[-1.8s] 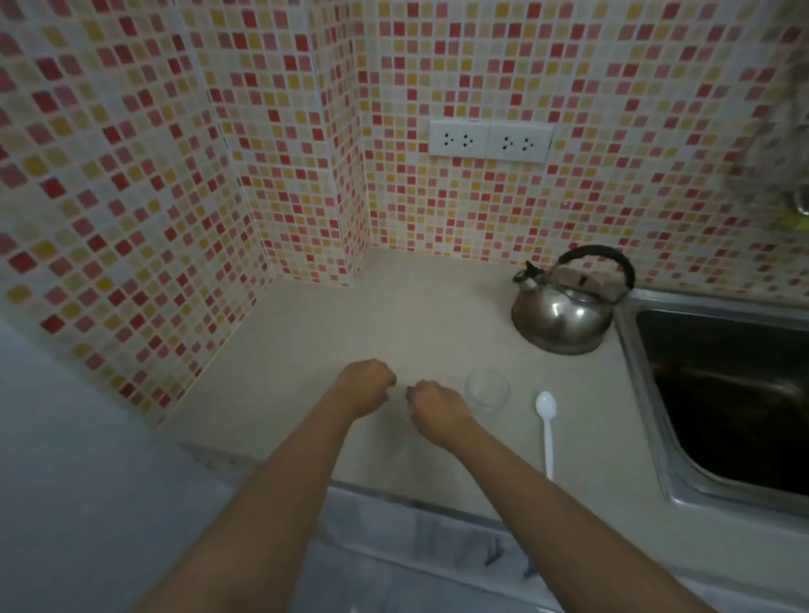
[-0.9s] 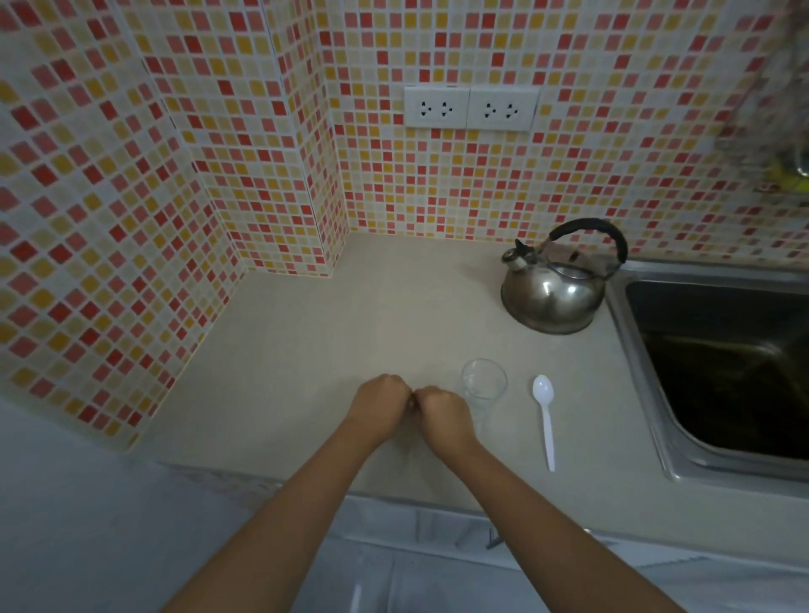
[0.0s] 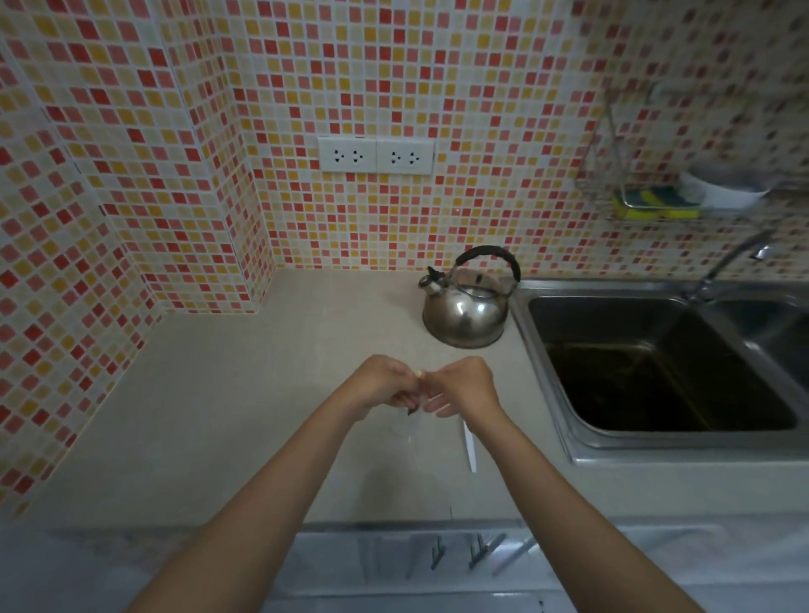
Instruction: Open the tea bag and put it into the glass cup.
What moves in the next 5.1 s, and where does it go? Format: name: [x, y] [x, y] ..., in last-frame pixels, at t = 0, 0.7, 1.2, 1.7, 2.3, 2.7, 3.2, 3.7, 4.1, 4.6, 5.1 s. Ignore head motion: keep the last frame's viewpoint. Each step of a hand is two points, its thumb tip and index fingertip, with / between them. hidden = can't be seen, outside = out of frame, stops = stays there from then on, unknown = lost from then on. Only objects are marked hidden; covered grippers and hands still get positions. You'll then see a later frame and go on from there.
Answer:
small clear tea packet: [415, 397] [411, 389] [420, 386] [421, 369] [414, 360] [391, 358] [384, 372] [392, 377] [405, 384] hidden hidden
white plastic spoon: [469, 440] [469, 440] [469, 440] [469, 440] [469, 440] [468, 424] [468, 375] [443, 380] [451, 386] [458, 395] [449, 393]
left hand: [415, 391]/[418, 394] [427, 373]/[419, 380] [412, 376]/[419, 381] [425, 364]/[428, 347] [425, 367]/[420, 338] [409, 364]/[403, 333] [403, 387]/[396, 353] [401, 391]/[401, 359] [396, 390]/[400, 374] [407, 373]/[411, 378] [401, 364]/[405, 371]
right hand: [420, 375]/[428, 393] [437, 371]/[426, 380] [434, 373]/[433, 384] [433, 354]/[437, 370] [433, 342]/[437, 353] [466, 422]/[479, 426] [482, 393]/[472, 384] [459, 391]/[448, 381] [461, 396]/[454, 384] [465, 396]/[447, 384] [470, 397]/[449, 393]

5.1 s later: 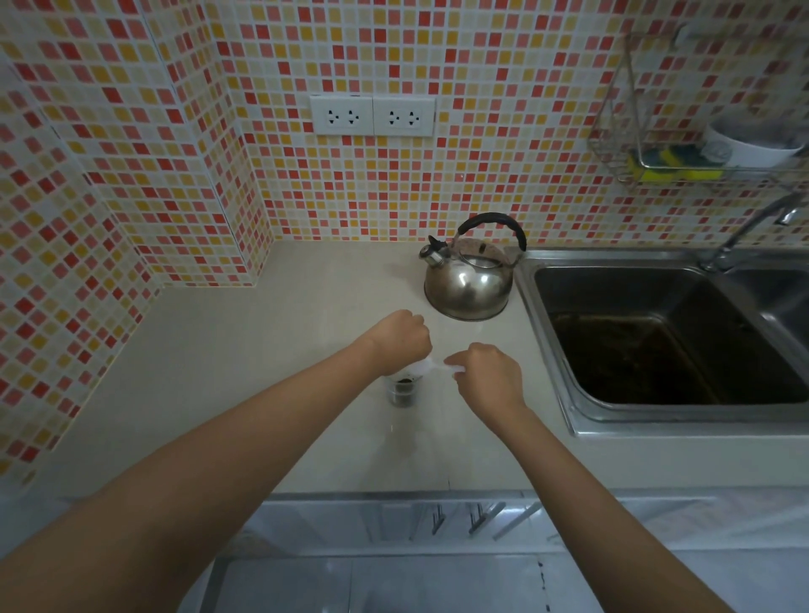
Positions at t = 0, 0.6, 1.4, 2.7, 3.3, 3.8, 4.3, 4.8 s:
small clear tea packet: hidden hidden [395, 335] [404, 334] [407, 329] [364, 343] [338, 394] [338, 397]
white plastic spoon: [442, 367] [475, 384] [467, 406] stops
left hand: [398, 337]/[402, 344] [381, 339]/[389, 336] [412, 347]/[397, 313] [398, 327]/[397, 330] [396, 327]/[398, 326] [346, 349]/[348, 342] [312, 393]/[322, 387] [322, 415]/[329, 398]
right hand: [469, 370]/[448, 366] [473, 392]/[473, 393] [444, 350]/[445, 368] [414, 326]/[407, 328] [417, 324]/[410, 325] [380, 345]/[376, 349] [359, 391]/[352, 384] [350, 443]/[348, 428]

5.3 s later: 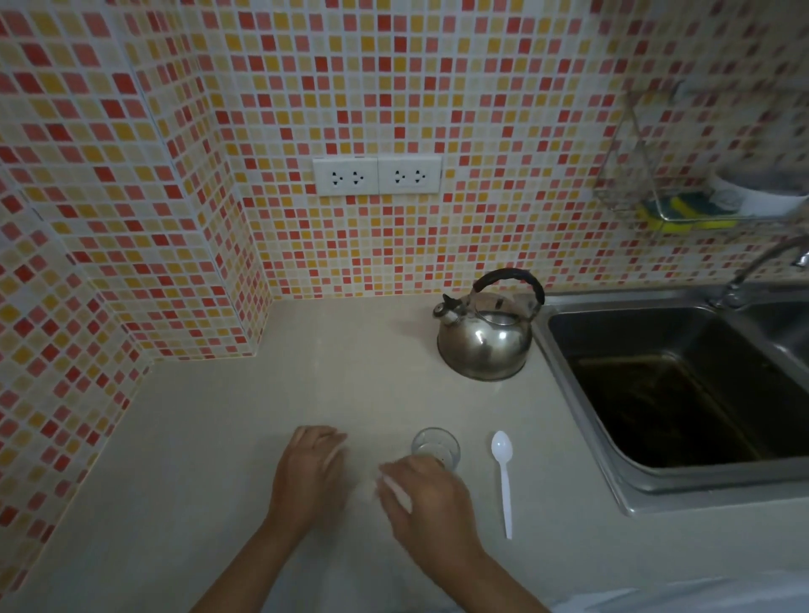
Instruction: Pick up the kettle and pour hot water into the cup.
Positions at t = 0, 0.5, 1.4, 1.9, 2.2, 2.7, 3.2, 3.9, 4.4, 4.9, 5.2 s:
steel kettle with black handle: [484, 339] [486, 336] [506, 327] [532, 397] [547, 432] [553, 443] [556, 439] [562, 441] [564, 442] stops
left hand: [340, 448]/[343, 441] [440, 300]/[435, 287] [454, 291]/[450, 275] [459, 361]/[455, 342] [462, 406]/[459, 387] [456, 423]/[455, 399] stops
right hand: [378, 486]/[380, 478] [505, 292]/[517, 264] [502, 271]/[499, 260] [506, 332]/[490, 310] [501, 368]/[485, 345] [490, 384]/[478, 368] stops

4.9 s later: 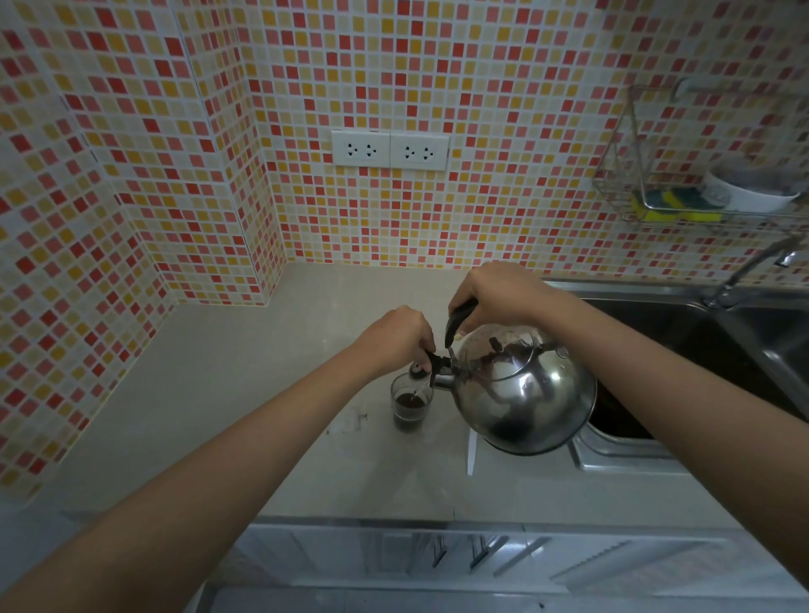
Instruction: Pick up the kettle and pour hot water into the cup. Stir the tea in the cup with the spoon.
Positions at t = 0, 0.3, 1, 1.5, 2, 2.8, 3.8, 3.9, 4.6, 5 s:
white plastic spoon: [471, 447] [471, 447] [471, 447] [471, 447] [471, 447] [471, 447] [476, 434] [476, 435] [463, 376] [429, 382]
steel kettle with black handle: [522, 389] [523, 390] [521, 389] [508, 355] [488, 316] [486, 316] [476, 315] stops
left hand: [430, 364]/[431, 349] [429, 365]/[431, 349] [429, 360]/[432, 346] [434, 318]/[434, 302] [445, 285]/[441, 275] [447, 284]/[442, 274] [413, 431]/[405, 379] [414, 428]/[407, 381] stops
right hand: [455, 330]/[448, 316] [455, 329]/[448, 316] [456, 328]/[449, 317] [491, 289]/[484, 278] [494, 275]/[488, 260] [500, 271]/[491, 260] [464, 439]/[479, 434] [468, 441]/[477, 442] [469, 371]/[467, 371] [427, 374]/[420, 372]

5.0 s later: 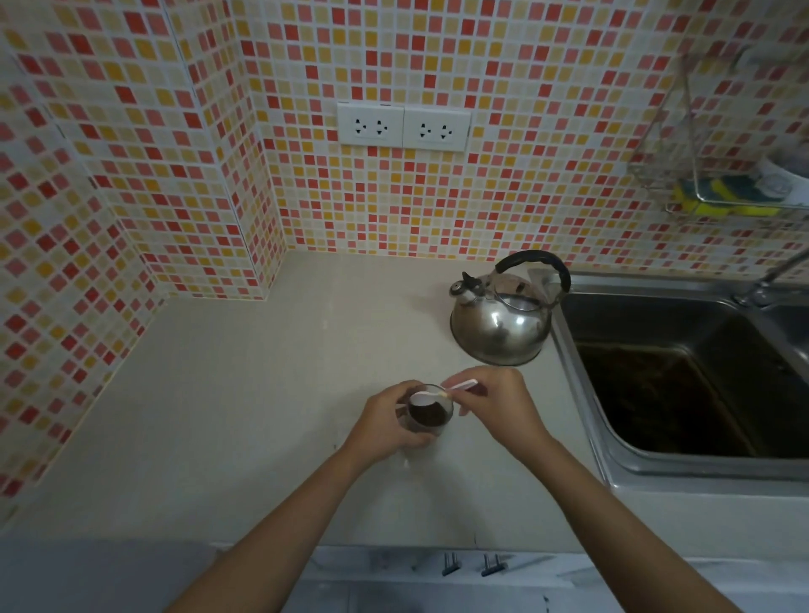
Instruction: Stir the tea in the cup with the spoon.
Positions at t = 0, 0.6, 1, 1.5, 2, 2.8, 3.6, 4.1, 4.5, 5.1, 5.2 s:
white plastic spoon: [446, 392] [443, 406] [436, 408] [441, 396] [435, 399] [453, 394] [449, 399] stops
right hand: [449, 392]/[442, 391] [444, 404]/[438, 406] [434, 408]/[429, 410] [438, 391]/[437, 401] [431, 393]/[428, 401] [460, 378]/[456, 388] [447, 387]/[447, 408] [442, 389]/[439, 401] [449, 388]/[449, 405] [445, 387]/[443, 407] [447, 389]/[444, 410]

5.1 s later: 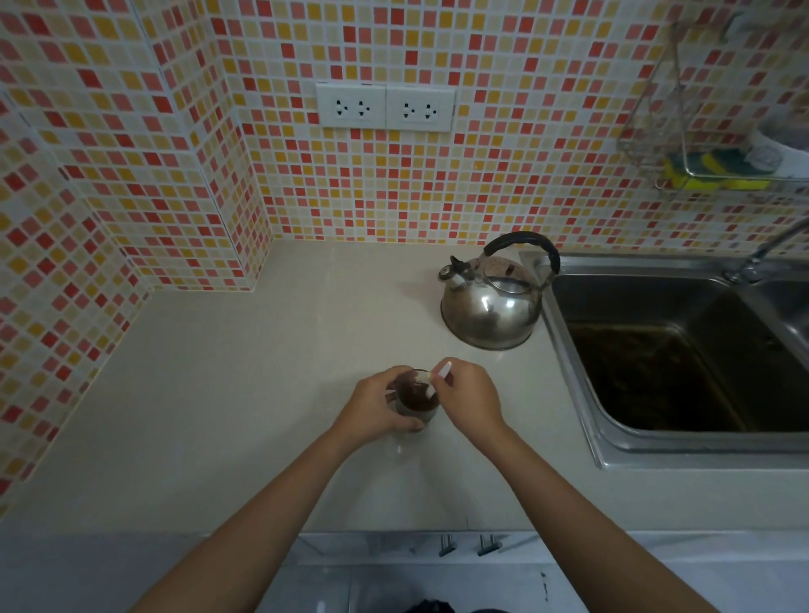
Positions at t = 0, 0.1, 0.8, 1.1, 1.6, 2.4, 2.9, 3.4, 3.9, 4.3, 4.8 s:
right hand: [433, 372]/[432, 392] [436, 374]/[433, 395] [449, 358]/[445, 364] [423, 384]/[422, 389] [419, 378]/[419, 388] [433, 373]/[429, 390] [424, 375]/[420, 384] [440, 376]/[433, 388] [419, 387]/[416, 391] [426, 374]/[424, 385] [421, 376]/[419, 384]

